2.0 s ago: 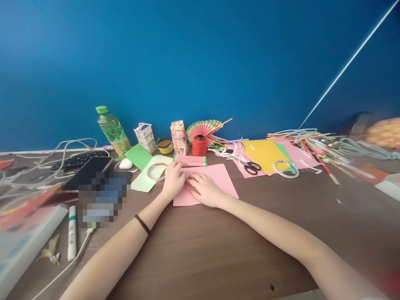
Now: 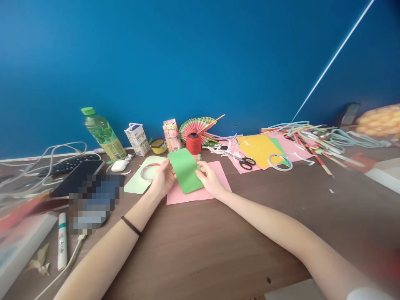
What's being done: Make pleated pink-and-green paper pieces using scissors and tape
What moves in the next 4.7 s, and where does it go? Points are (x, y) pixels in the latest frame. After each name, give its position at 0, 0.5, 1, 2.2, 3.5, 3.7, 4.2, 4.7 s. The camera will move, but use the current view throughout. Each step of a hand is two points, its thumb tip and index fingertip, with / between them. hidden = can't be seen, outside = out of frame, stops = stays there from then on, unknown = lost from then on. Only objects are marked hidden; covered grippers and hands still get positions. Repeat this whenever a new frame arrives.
bright green paper sheet: (186, 170) (186, 175) (188, 170) (180, 161) (172, 153) stops
black-handled scissors: (244, 162) (244, 162) (243, 162) (234, 161) (206, 173) stops
left hand: (174, 162)/(174, 159) (188, 172)/(188, 172) (184, 170)/(184, 160) (178, 168)/(180, 156) (168, 158)/(167, 145) stops
right hand: (196, 172)/(193, 166) (194, 172)/(199, 169) (246, 166)/(243, 162) (230, 166)/(226, 163) (199, 180)/(205, 173) stops

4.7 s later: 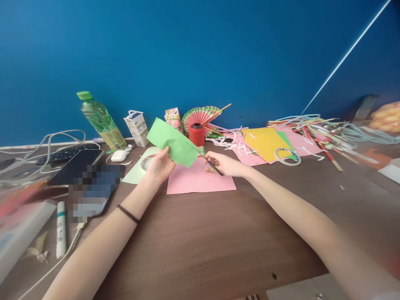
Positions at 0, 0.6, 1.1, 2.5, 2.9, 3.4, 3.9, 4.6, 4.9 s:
bright green paper sheet: (173, 142) (177, 146) (175, 148) (174, 148) (175, 149) (179, 151) (179, 151) (189, 158) (189, 159)
left hand: (168, 147)/(168, 135) (168, 148)/(169, 138) (171, 148)/(172, 139) (169, 147)/(170, 141) (173, 148)/(174, 144) (177, 150)/(178, 146) (177, 150)/(177, 143) (186, 157)/(188, 150) (186, 156)/(189, 150)
right hand: (204, 171)/(208, 165) (204, 169)/(208, 165) (204, 168)/(206, 165) (202, 171)/(205, 169) (203, 170)/(199, 167) (202, 169)/(201, 168) (202, 170)/(200, 168) (202, 170)/(198, 165) (201, 170)/(198, 165)

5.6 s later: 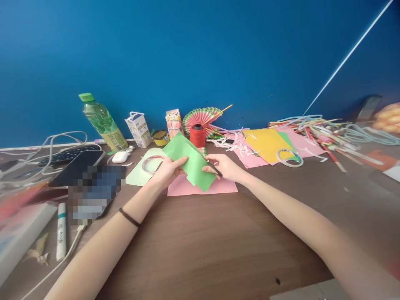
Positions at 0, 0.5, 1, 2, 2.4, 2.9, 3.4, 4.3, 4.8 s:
bright green paper sheet: (190, 161) (190, 164) (191, 166) (189, 166) (190, 165) (188, 160) (185, 155) (182, 155) (179, 153)
black-handled scissors: (206, 161) (205, 161) (204, 161) (205, 163) (215, 155) (206, 164) (209, 164) stops
long green paper strip: hidden hidden hidden (212, 180) (213, 165) (198, 153) (202, 150) hidden hidden
left hand: (188, 159)/(189, 152) (181, 152)/(182, 149) (187, 156)/(189, 154) (187, 156)/(189, 154) (178, 153)/(180, 151) (177, 152)/(181, 150) (182, 153)/(187, 154) (185, 158)/(187, 158) (183, 157)/(185, 155)
right hand: (201, 171)/(201, 167) (201, 172)/(201, 169) (201, 169)/(203, 169) (200, 170)/(204, 170) (207, 156)/(208, 159) (200, 173)/(199, 161) (206, 167)/(205, 166) (210, 156)/(215, 168) (210, 158)/(210, 168)

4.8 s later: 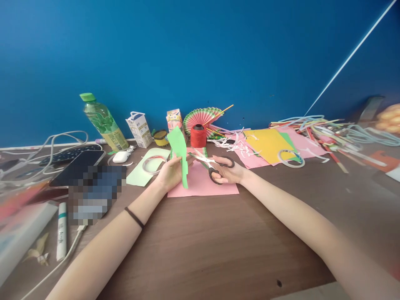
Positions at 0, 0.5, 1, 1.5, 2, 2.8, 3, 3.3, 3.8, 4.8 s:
bright green paper sheet: (180, 153) (179, 148) (174, 146) (177, 147) stops
left hand: (184, 157)/(186, 155) (178, 154)/(177, 153) (175, 150)/(171, 154) (177, 152)/(174, 155) (178, 152)/(177, 154) (178, 152)/(178, 151) stops
right hand: (211, 158)/(211, 168) (206, 162)/(208, 165) (204, 167)/(202, 167) (203, 169)/(204, 169) (203, 169)/(205, 170) (203, 168)/(209, 172) (203, 169)/(209, 172) (202, 169)/(209, 172) (202, 170)/(207, 173) (202, 171)/(204, 173)

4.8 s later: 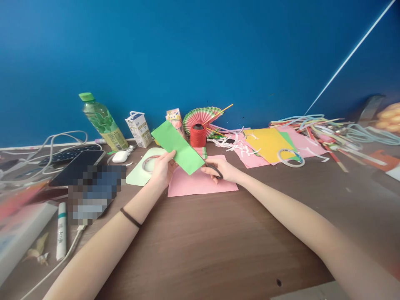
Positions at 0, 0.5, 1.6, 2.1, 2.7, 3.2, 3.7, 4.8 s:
bright green paper sheet: (178, 148) (171, 145) (146, 154) (150, 154) stops
black-handled scissors: (206, 163) (209, 164) (236, 158) (241, 157) stops
pink paper sheet: (202, 178) (202, 178) (202, 178) (202, 178) (203, 176) (203, 172) (204, 167) (202, 168)
short green paper strip: hidden (202, 154) (185, 165) hidden hidden hidden hidden (191, 176)
left hand: (176, 152)/(177, 150) (169, 149)/(170, 147) (169, 155)/(171, 155) (182, 166)/(182, 168) (186, 168)/(187, 164) (188, 167)/(186, 160) (188, 168)/(186, 160) (191, 173)/(185, 173)
right hand: (201, 171)/(204, 173) (203, 165)/(207, 170) (242, 161)/(232, 155) (213, 173)/(201, 174) (209, 170)/(203, 163) (209, 166)/(204, 159) (215, 158)/(213, 153) (214, 161)/(217, 159)

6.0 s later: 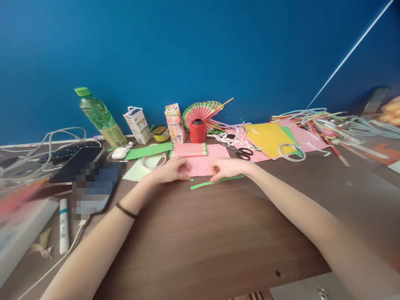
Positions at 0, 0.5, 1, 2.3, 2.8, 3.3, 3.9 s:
short green paper strip: (191, 179) (192, 184) (182, 186) stops
white tape roll: (154, 160) (154, 160) (154, 160) hidden (161, 159) (173, 158) (194, 155)
pale green paper sheet: (139, 169) (139, 169) (139, 169) (139, 169) (139, 169) (145, 164) (154, 157)
left hand: (191, 179)/(188, 172) (191, 185)/(185, 183) (186, 184)/(178, 183) (169, 161)/(167, 163) (161, 168)/(161, 166) unknown
right hand: (211, 183)/(218, 176) (211, 183)/(218, 176) (211, 182)/(219, 176) (209, 176)/(218, 176) (210, 172)/(218, 176) (210, 172)/(218, 176) (207, 146)/(201, 146)

